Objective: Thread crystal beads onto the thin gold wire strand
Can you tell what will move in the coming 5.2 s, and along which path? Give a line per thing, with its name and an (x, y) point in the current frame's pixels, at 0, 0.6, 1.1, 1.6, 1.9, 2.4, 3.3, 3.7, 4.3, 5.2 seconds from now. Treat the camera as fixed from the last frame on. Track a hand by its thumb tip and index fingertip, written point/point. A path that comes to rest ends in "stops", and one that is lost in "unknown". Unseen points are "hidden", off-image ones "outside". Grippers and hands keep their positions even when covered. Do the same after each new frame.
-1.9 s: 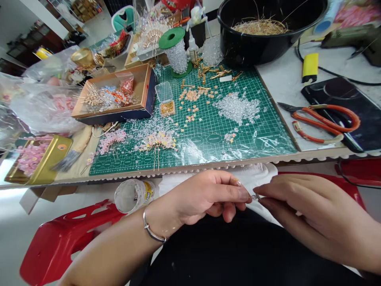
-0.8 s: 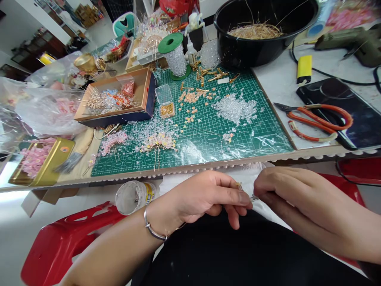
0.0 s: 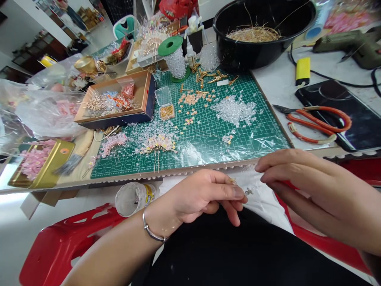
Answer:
beaded gold wire sprig: (244, 191) (241, 164) (217, 149) (240, 164) (232, 155) (223, 152) (221, 148) (233, 155) (240, 163) (233, 162)
left hand: (253, 193)/(243, 203) (243, 159)/(238, 175) (218, 145)/(222, 156) (244, 166)/(242, 177) (234, 151)/(235, 162) (223, 149)/(229, 155) (222, 145)/(226, 154) (241, 156)/(237, 168) (244, 162)/(236, 170) (221, 170)/(217, 177)
right hand: (271, 185)/(258, 183) (233, 177)/(239, 180) (249, 213)/(246, 221) (241, 162)/(240, 167) (242, 162)/(239, 154) (223, 172)/(216, 168) (233, 188)/(214, 189) (239, 201)/(224, 191) (232, 182)/(223, 182) (239, 169)/(239, 173)

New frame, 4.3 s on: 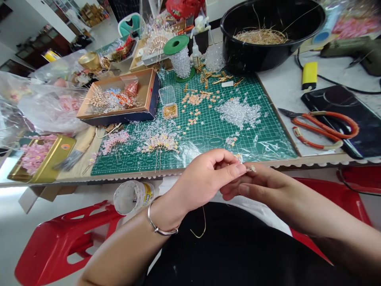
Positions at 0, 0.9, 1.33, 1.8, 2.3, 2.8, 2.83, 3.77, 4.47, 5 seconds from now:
beaded gold wire sprig: (246, 166) (238, 165) (244, 158) (244, 167) (247, 179) (250, 188) (250, 188) (240, 164) (264, 200) (248, 183)
left hand: (250, 165)/(242, 174) (225, 173)/(221, 179) (237, 188)/(236, 190) (246, 179)/(230, 165) (245, 182)/(241, 188) (249, 194)/(247, 201) (250, 193)/(247, 201) (241, 162)/(236, 176) (272, 197)/(258, 211) (254, 177)/(242, 193)
right hand: (237, 185)/(227, 184) (244, 172)/(243, 176) (247, 160)/(245, 167) (247, 167)/(251, 169) (248, 182)/(245, 182) (252, 190)/(246, 193) (252, 190)/(246, 194) (251, 186)/(237, 172) (245, 170)/(244, 174) (287, 197)/(266, 191)

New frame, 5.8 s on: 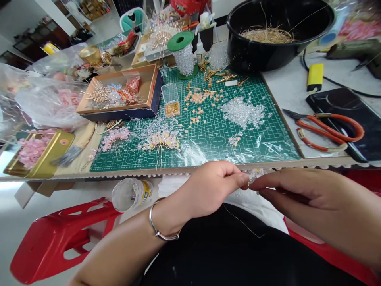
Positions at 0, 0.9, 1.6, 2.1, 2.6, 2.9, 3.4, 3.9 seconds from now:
beaded gold wire sprig: (251, 180) (254, 179) (254, 183) (254, 194) (260, 178) (249, 172) (235, 174) (220, 174)
left hand: (256, 176)/(245, 190) (263, 176)/(249, 190) (252, 179)/(241, 181) (248, 185)/(241, 189) (254, 196)/(253, 198) (250, 178)/(247, 179) (231, 172)/(237, 172) (219, 179)/(212, 180)
right hand: (258, 188)/(245, 193) (257, 178)/(251, 183) (251, 184)/(256, 195) (253, 196)/(256, 204) (263, 174)/(262, 184) (254, 171)/(246, 165) (227, 176)/(223, 171) (222, 177)/(219, 160)

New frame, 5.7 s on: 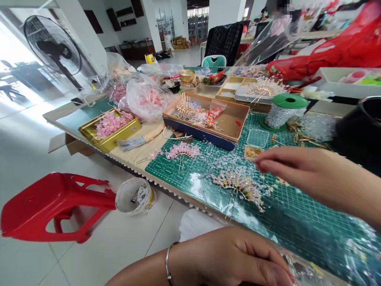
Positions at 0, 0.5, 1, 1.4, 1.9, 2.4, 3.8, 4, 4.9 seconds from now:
beaded gold wire sprig: (302, 271) (290, 261) (282, 254) (282, 256) (288, 262) (293, 269) (311, 251) (310, 224) (343, 280)
thin crystal bead strand: hidden hidden hidden hidden (212, 162) (217, 155) (308, 202) outside outside
right hand: (255, 168)/(250, 170) (205, 157)/(204, 152) (206, 158)/(205, 152) (207, 154)/(207, 150) (213, 157)/(214, 153) (215, 149)/(217, 148) (318, 170)/(325, 176) outside outside

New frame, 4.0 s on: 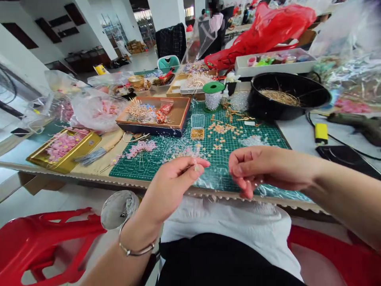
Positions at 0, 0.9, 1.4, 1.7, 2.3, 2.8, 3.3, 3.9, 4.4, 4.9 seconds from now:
beaded gold wire sprig: (196, 163) (228, 190) (255, 195) (253, 199) (248, 192) (246, 192) (249, 194) (251, 198) (252, 199) (240, 194)
thin crystal bead strand: (228, 184) (254, 230) (250, 246) (241, 242) (264, 214) (261, 215) (245, 231) (242, 229) (256, 226) (258, 225)
left hand: (205, 168)/(210, 171) (237, 198)/(232, 209) (260, 200)/(263, 216) (266, 213)/(255, 221) (259, 207)/(249, 214) (259, 209)/(251, 216) (269, 209)/(255, 218) (268, 211)/(254, 223) (274, 216)/(255, 220) (240, 201)/(249, 204)
right hand: (231, 174)/(239, 176) (284, 223)/(291, 234) (258, 214)/(266, 224) (258, 208)/(267, 220) (268, 205)/(268, 213) (268, 203)/(268, 217) (262, 215)/(255, 213) (265, 220)/(270, 232) (267, 218)/(256, 218) (278, 216)/(283, 224)

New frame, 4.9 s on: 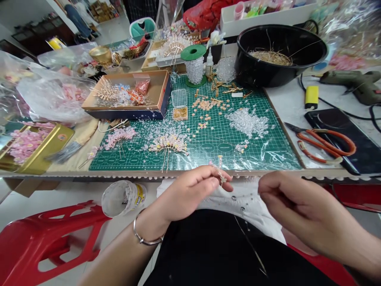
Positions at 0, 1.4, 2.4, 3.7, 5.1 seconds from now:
beaded gold wire sprig: (221, 173) (225, 161) (246, 182) (230, 172) (224, 165)
thin crystal bead strand: (238, 202) (233, 193) (225, 228) (259, 207) (242, 187)
left hand: (221, 180)/(231, 182) (230, 161)/(229, 175) (268, 200)/(250, 203) (229, 196)/(233, 202) (222, 174)/(229, 177)
right hand: (259, 191)/(263, 197) (254, 184)/(254, 192) (256, 195)/(266, 211) (255, 171)/(248, 191) (263, 191)/(263, 199)

